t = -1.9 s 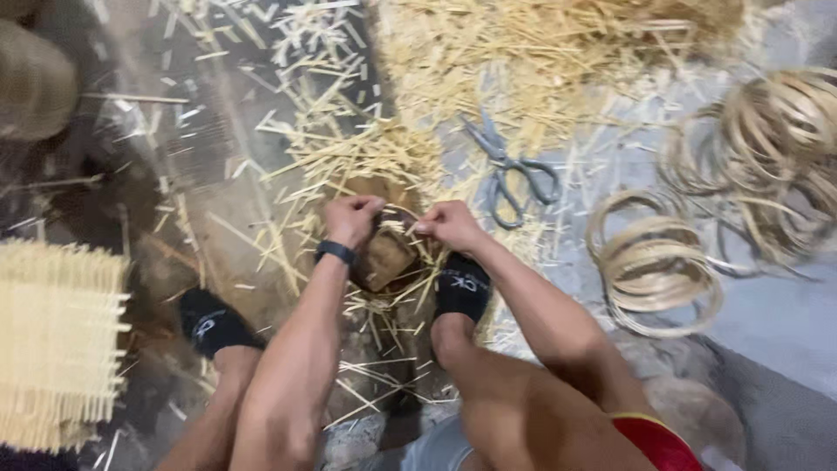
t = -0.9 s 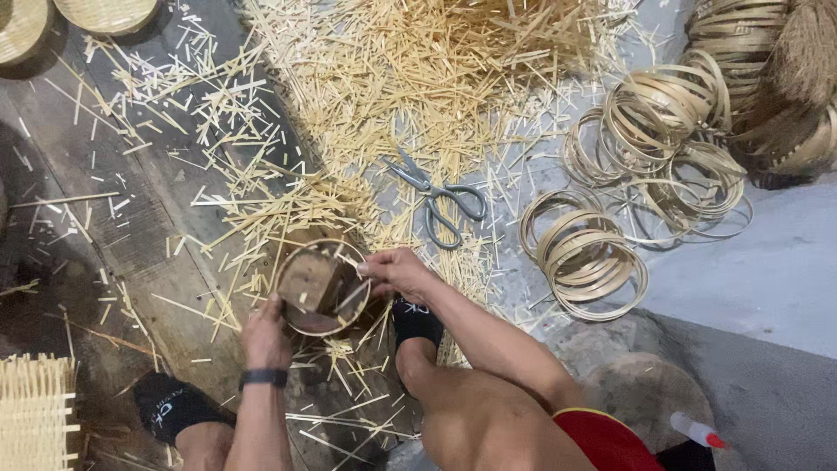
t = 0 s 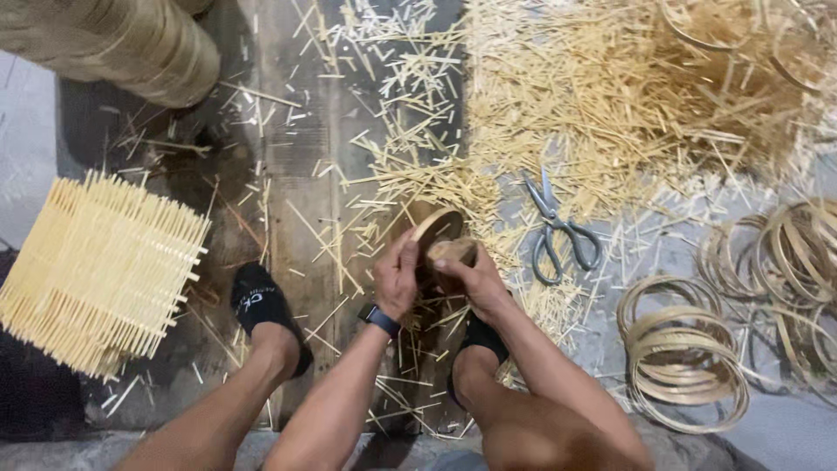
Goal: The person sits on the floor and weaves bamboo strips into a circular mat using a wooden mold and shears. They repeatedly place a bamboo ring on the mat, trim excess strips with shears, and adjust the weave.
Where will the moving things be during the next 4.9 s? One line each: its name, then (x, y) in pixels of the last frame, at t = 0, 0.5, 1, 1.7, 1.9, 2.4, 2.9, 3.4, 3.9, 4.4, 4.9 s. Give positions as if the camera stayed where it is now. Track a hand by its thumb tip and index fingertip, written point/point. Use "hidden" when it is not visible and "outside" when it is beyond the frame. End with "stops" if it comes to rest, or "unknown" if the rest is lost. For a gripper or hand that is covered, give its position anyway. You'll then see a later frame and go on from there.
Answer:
small wooden block: (452, 255) (487, 277) (457, 276) hidden hidden hidden hidden hidden hidden hidden hidden
round dark wooden mold: (435, 238) (470, 258) (438, 256) (386, 253) (392, 253) hidden hidden hidden hidden hidden hidden
round woven bamboo tray: hidden (377, 222) outside hidden hidden hidden hidden hidden hidden hidden hidden
square woven bamboo mat: (105, 271) (105, 271) (105, 271) (104, 263) (103, 268) (404, 237) (412, 245) (402, 236) (403, 243) stops
bamboo strip hoop: hidden hidden hidden hidden hidden hidden hidden hidden hidden (687, 325) (601, 306)
bundle of bamboo rings: (680, 353) (680, 353) (680, 353) (680, 353) (680, 353) (680, 353) (680, 353) (703, 336) (683, 293) (676, 268) (676, 268)
left hand: (408, 247)/(412, 232) (340, 193)/(341, 197) (415, 217)/(408, 230) (211, 268)/(130, 232) (183, 259)/(159, 244) (422, 318)/(430, 281) (364, 256)/(356, 242) (345, 250)/(324, 232) (281, 229)/(258, 218) (273, 228)/(248, 215) (269, 224)/(243, 215)
right hand: (442, 263)/(449, 243) (513, 272)/(496, 258) (484, 271)/(468, 247) (450, 254)/(445, 259) (463, 247)/(456, 252) (448, 246)/(452, 237) (454, 255)/(455, 242) (695, 320)/(719, 310) (741, 328)/(743, 327) (757, 315)/(760, 306) (680, 296)/(684, 294)

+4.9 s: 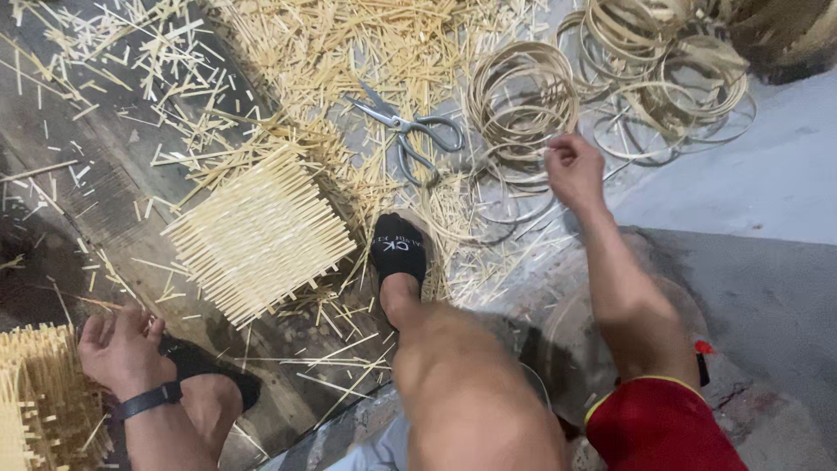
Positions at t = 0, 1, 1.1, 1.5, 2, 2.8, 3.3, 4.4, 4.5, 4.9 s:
bamboo strip hoop: (494, 196) (452, 206) (457, 203) (500, 184) (374, 370) (231, 316) (254, 335) (271, 258) (271, 255) (282, 255)
left hand: (132, 306)/(101, 313) (135, 310)/(105, 315) (139, 308)/(109, 311) (131, 311)/(92, 311) (202, 253)/(305, 262) (100, 325)/(137, 314) (143, 302)/(178, 317) (230, 284)/(222, 281) (233, 281)/(225, 280) (249, 281)/(238, 281)
right hand: (548, 149)/(551, 144) (461, 176)/(459, 167) (472, 173)/(472, 165) (510, 164)/(522, 153) (342, 308)/(319, 316) (263, 235)/(259, 258) (258, 250)/(270, 273) (308, 232)/(307, 219) (308, 230)/(307, 219) (314, 227)/(312, 218)

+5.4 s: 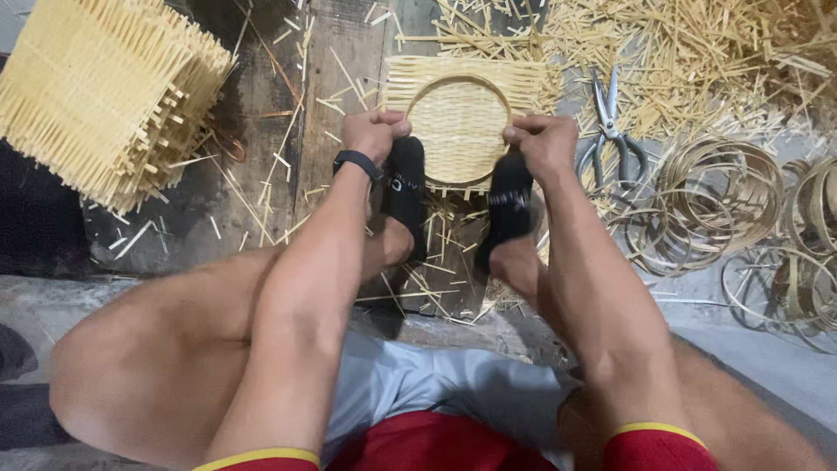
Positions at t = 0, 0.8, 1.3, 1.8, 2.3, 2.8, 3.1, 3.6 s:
small wooden block: hidden hidden hidden hidden (450, 149) (475, 135) (468, 132) (481, 137)
round dark wooden mold: hidden hidden hidden hidden (453, 147) (469, 121) (468, 125) (478, 127)
square woven bamboo mat: (463, 124) (486, 104) (460, 122) (507, 94) (487, 171) (505, 146) (502, 138) (503, 139)
metal shears: (608, 135) (608, 135) (608, 135) (608, 135) (592, 143) (603, 155) (550, 153) (536, 137)
left hand: (406, 129)/(401, 121) (465, 73)/(465, 72) (457, 69)/(452, 79) (483, 117)/(481, 89) (443, 173)/(419, 136) (480, 159)/(485, 108) (483, 161)/(458, 94) (478, 166)/(473, 92)
right hand: (507, 133)/(512, 123) (435, 166)/(443, 118) (485, 68)/(487, 106) (676, 121)/(692, 120) (574, 193)/(612, 167) (572, 179)/(582, 182) (540, 170)/(570, 153) (541, 158)/(571, 144)

